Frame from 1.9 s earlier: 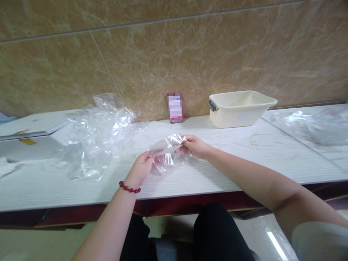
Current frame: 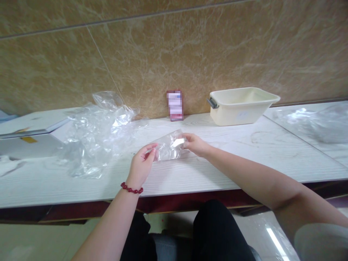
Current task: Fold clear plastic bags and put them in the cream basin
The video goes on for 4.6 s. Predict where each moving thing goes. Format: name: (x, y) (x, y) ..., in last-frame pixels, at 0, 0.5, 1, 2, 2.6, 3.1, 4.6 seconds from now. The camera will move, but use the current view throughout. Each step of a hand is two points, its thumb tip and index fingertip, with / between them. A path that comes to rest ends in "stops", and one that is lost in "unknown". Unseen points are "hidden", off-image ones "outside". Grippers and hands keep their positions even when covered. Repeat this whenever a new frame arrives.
left hand: (156, 151)/(157, 145) (160, 155)/(158, 145) (155, 154)/(149, 138) (154, 151)/(150, 139) (153, 153)/(155, 153) (157, 155)/(158, 157) (157, 151)/(155, 153)
right hand: (175, 142)/(175, 141) (176, 152)/(175, 151) (176, 143)/(177, 145) (176, 141)/(176, 143) (176, 143)/(177, 144) (176, 146)/(177, 146) (178, 145)/(181, 143)

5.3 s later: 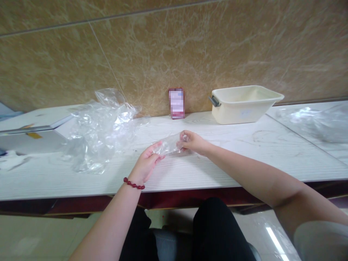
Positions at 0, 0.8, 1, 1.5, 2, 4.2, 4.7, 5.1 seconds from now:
clear plastic bag: (170, 146) (166, 158) (171, 156) (164, 137) (173, 135) hidden hidden hidden
left hand: (162, 155)/(162, 143) (173, 165)/(171, 151) (171, 166)/(165, 152) (167, 151)/(152, 135) (176, 154)/(161, 136) (167, 152)/(159, 136) (166, 153)/(160, 138) (164, 153)/(160, 139)
right hand: (177, 144)/(181, 139) (170, 165)/(168, 152) (175, 156)/(174, 145) (173, 141)/(170, 155) (177, 138)/(177, 139) unknown

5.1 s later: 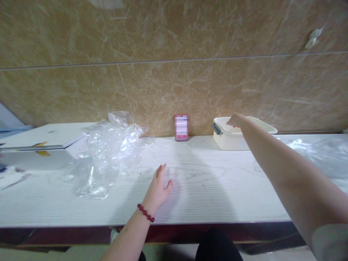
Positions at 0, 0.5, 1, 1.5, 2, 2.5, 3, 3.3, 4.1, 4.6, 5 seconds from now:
clear plastic bag: hidden hidden hidden hidden (128, 140) (147, 141) (171, 191) (178, 179) (169, 158) (177, 166) (177, 179)
left hand: (170, 179)/(167, 164) (166, 182)/(166, 171) (137, 170)/(144, 163) (125, 161)/(127, 163) (123, 138)/(123, 139) (141, 127)/(142, 129) (180, 159)/(177, 157) (166, 176)/(168, 167) (160, 149)/(157, 151) (161, 167)/(153, 171) (157, 168)/(154, 170)
right hand: (228, 115)/(233, 121) (187, 149)/(188, 151) (183, 157)/(180, 159) (184, 157)/(180, 158) (184, 157)/(180, 158) (183, 156)/(180, 153) (182, 172)/(179, 168) (181, 159)/(181, 161) (186, 139)/(188, 141) (200, 133)/(201, 138) (199, 142)/(198, 148)

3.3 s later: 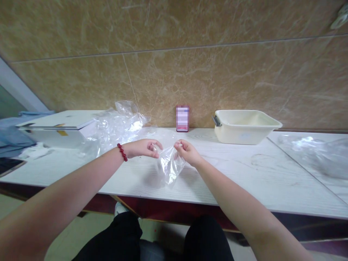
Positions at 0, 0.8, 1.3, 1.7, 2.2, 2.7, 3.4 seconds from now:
clear plastic bag: (170, 162) (162, 141) (165, 147) (165, 158) (175, 143) (183, 118) (182, 158)
left hand: (159, 157)/(162, 151) (153, 132)/(150, 134) (148, 145)/(143, 148) (148, 147)/(145, 149) (161, 138)/(163, 136) (171, 116)/(173, 115) (170, 173)/(177, 162)
right hand: (175, 145)/(175, 148) (179, 126)/(181, 127) (191, 120)/(192, 124) (189, 128)/(188, 133) (188, 133)/(189, 126) (196, 116)/(196, 114) (200, 172)/(191, 167)

